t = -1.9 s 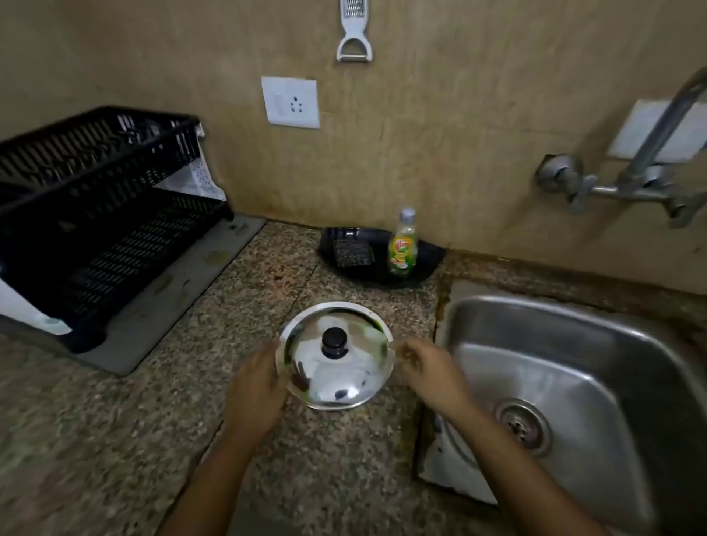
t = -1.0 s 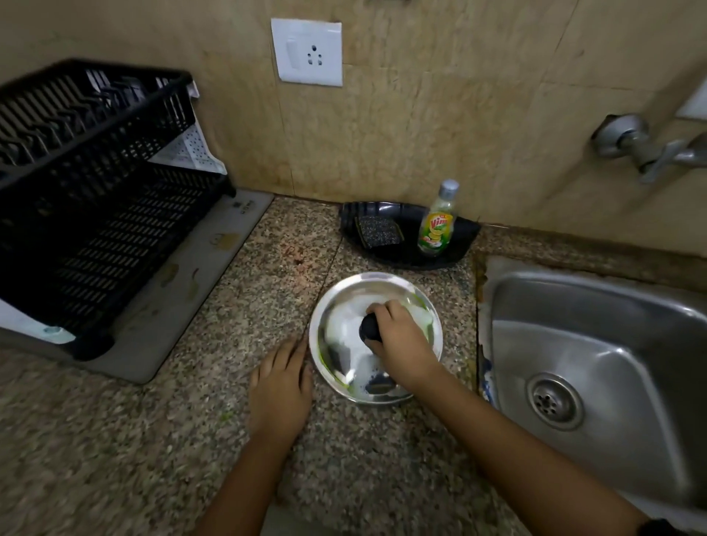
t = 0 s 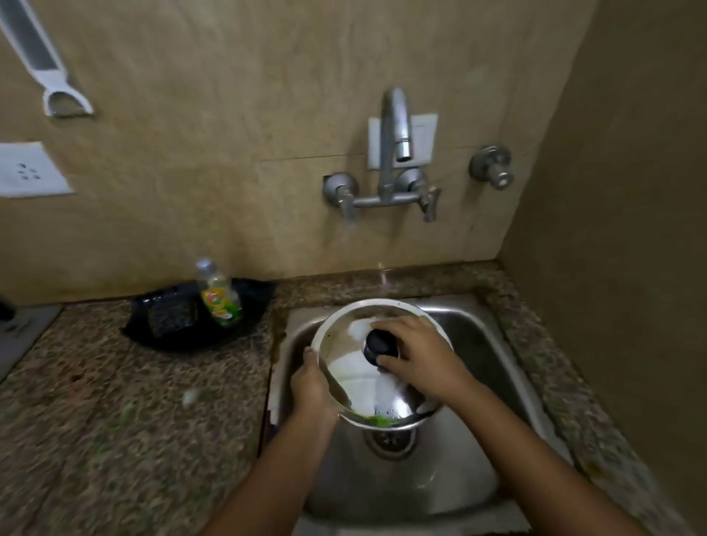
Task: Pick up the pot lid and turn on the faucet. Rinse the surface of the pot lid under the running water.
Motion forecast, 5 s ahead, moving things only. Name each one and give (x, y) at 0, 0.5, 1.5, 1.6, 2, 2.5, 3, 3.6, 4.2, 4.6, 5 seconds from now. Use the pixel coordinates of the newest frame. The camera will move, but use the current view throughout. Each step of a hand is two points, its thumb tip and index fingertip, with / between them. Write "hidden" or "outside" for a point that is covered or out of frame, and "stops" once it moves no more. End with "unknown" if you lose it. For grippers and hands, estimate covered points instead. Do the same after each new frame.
steel pot lid with black knob: (381, 362) (393, 304) (397, 301) (403, 301) (389, 294) (412, 301) (418, 308) (392, 295) (389, 297) (406, 309) (415, 320)
left hand: (314, 344)/(337, 350) (327, 291)/(337, 301) (326, 279)/(340, 295) (331, 279)/(345, 293) (321, 283)/(338, 303) (344, 278)/(364, 286) (351, 276)/(371, 280) (327, 279)/(348, 290) (324, 285)/(341, 295) (338, 284)/(360, 293) (348, 282)/(372, 290)
right hand: (377, 357)/(371, 321) (439, 214)/(442, 206) (425, 260)/(406, 246) (423, 274)/(393, 259) (408, 312)/(392, 288) (384, 310)/(365, 281) (385, 280)/(384, 257) (404, 343)/(377, 319) (406, 342)/(386, 325) (384, 275)/(395, 256) (371, 265)/(371, 246)

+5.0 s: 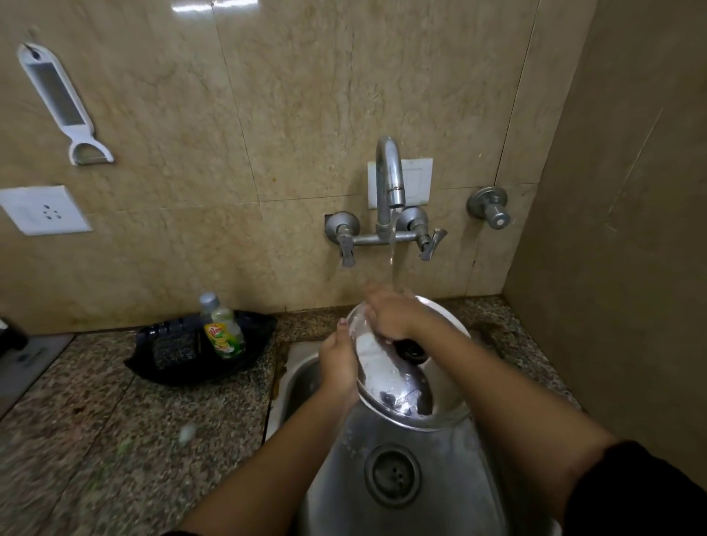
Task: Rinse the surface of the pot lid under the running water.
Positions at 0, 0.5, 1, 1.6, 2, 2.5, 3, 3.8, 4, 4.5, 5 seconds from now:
steel pot lid with black knob: (410, 361) (394, 351) (393, 343) (398, 363) (372, 339) (385, 344) (404, 353) (375, 336) (359, 329) (379, 370) (386, 401)
left hand: (343, 321)/(367, 329) (324, 330)/(346, 338) (321, 321)/(346, 334) (335, 318)/(349, 341) (306, 325)/(324, 343) (316, 321)/(335, 337) (338, 319)/(358, 340) (309, 312)/(330, 327) (291, 309)/(311, 321) (307, 351)/(334, 397) (330, 380)/(358, 390)
right hand: (366, 304)/(367, 284) (421, 304)/(419, 300) (442, 306)/(427, 307) (410, 320)/(400, 297) (373, 380)/(350, 357) (407, 320)/(403, 294) (419, 315)/(419, 304) (401, 375)/(382, 342) (429, 369)/(399, 332) (406, 345)/(399, 331) (423, 378)/(420, 377)

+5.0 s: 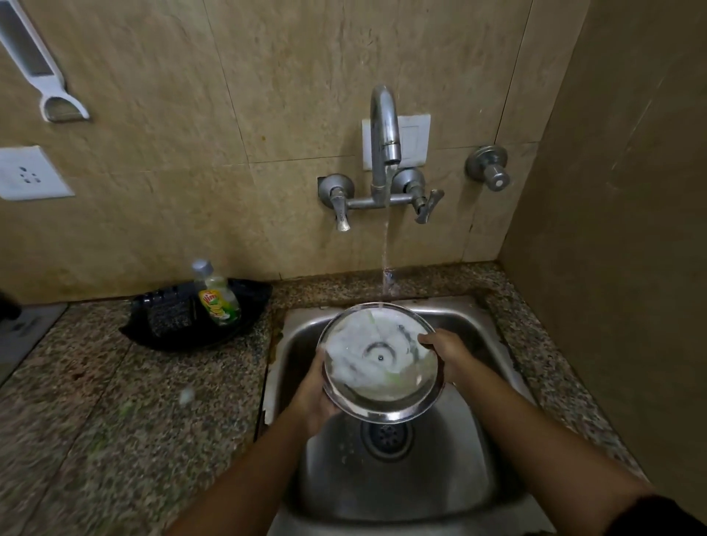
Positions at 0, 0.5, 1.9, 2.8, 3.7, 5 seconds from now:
steel pot lid with black knob: (381, 362) (408, 321) (394, 319) (393, 308) (398, 323) (397, 319)
left hand: (326, 343)/(354, 352) (347, 301)/(371, 309) (335, 297)/(359, 311) (334, 292)/(356, 304) (362, 306)/(358, 310) (362, 298)/(359, 298)
right hand: (418, 340)/(415, 339) (358, 315)/(355, 282) (408, 301)/(419, 271) (412, 329)/(404, 293) (420, 260)/(417, 260) (415, 256)/(405, 255)

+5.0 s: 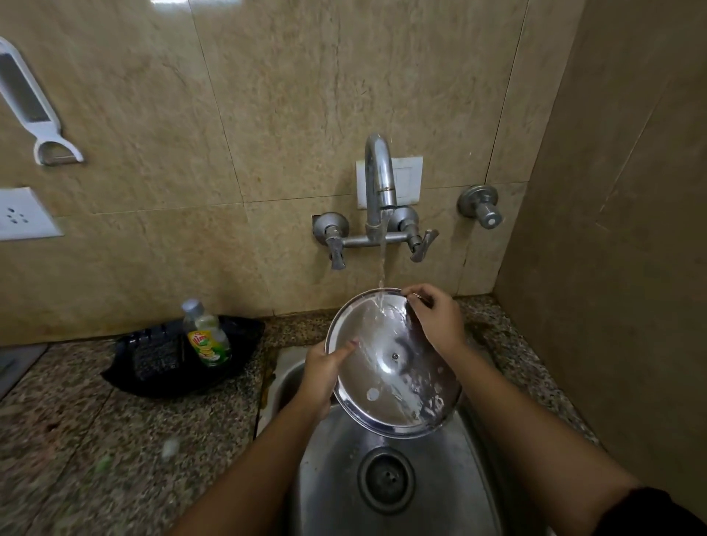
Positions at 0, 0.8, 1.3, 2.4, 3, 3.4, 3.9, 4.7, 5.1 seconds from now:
steel pot lid with black knob: (394, 361) (390, 356) (397, 373) (395, 379) (394, 359) (388, 361) (390, 380) (355, 333) (384, 332)
left hand: (358, 340)/(355, 339) (355, 329)/(357, 325) (368, 329)/(368, 332) (377, 331)/(378, 329) (364, 318)/(364, 319) (362, 322)/(360, 319) (348, 316)/(356, 335) (292, 315)/(311, 327) (317, 315)/(342, 323)
right hand: (411, 295)/(401, 294) (429, 291)/(420, 305) (410, 299)/(402, 304) (391, 302)/(383, 308) (399, 287)/(392, 281) (404, 289)/(397, 287) (404, 306)/(400, 305) (423, 337)/(403, 296) (413, 344)/(408, 341)

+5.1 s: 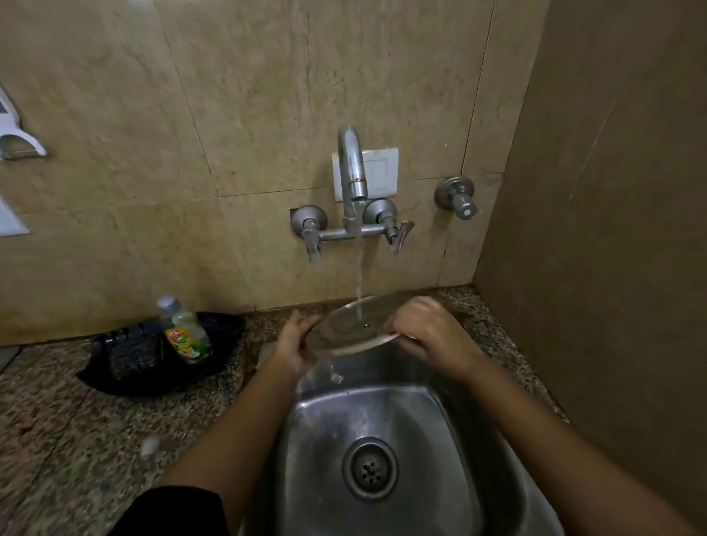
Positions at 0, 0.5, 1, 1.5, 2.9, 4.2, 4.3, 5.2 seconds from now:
steel pot lid with black knob: (362, 324) (372, 353) (373, 353) (360, 352) (369, 357) (341, 347) (336, 349) (352, 348)
left hand: (296, 309)/(322, 317) (321, 304)/(327, 319) (319, 299)/(333, 314) (316, 297)/(322, 317) (330, 309)/(335, 326) (294, 310)/(294, 330) (287, 317)/(291, 337) (295, 317)/(304, 330)
right hand: (390, 334)/(384, 331) (405, 296)/(409, 310) (351, 286)/(341, 277) (370, 281)/(366, 281) (365, 290)/(357, 279) (403, 314)/(396, 286) (403, 328)/(386, 296) (395, 397)/(386, 344)

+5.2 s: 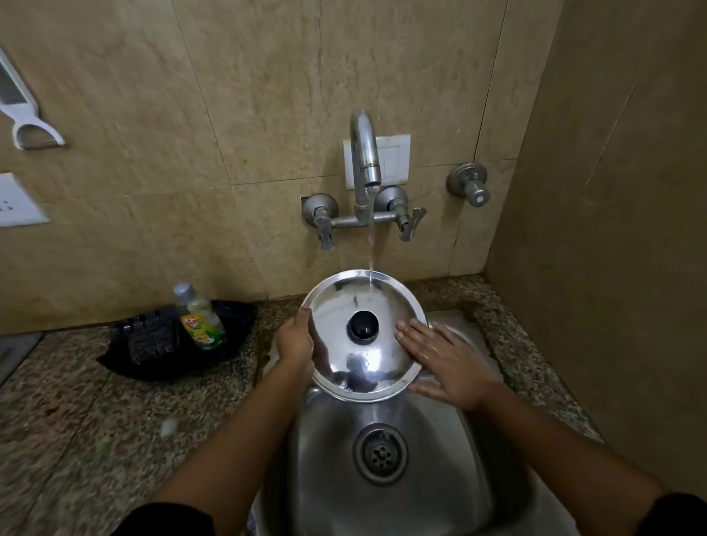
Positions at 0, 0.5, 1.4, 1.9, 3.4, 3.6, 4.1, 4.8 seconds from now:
steel pot lid with black knob: (363, 335) (376, 339) (388, 340) (368, 343) (354, 351) (361, 328) (391, 320) (356, 321)
left hand: (307, 304)/(315, 317) (312, 310)/(345, 323) (329, 306)/(350, 321) (309, 305)/(329, 314) (291, 315)/(320, 324) (286, 319)/(324, 326) (332, 304)/(345, 307) (295, 298)/(306, 309)
right hand: (407, 383)/(397, 331) (384, 292)/(380, 270) (397, 307)/(409, 274) (420, 277)/(406, 267) (401, 347)/(384, 336) (402, 329)/(397, 312) (431, 311)/(426, 292) (404, 263)/(411, 240)

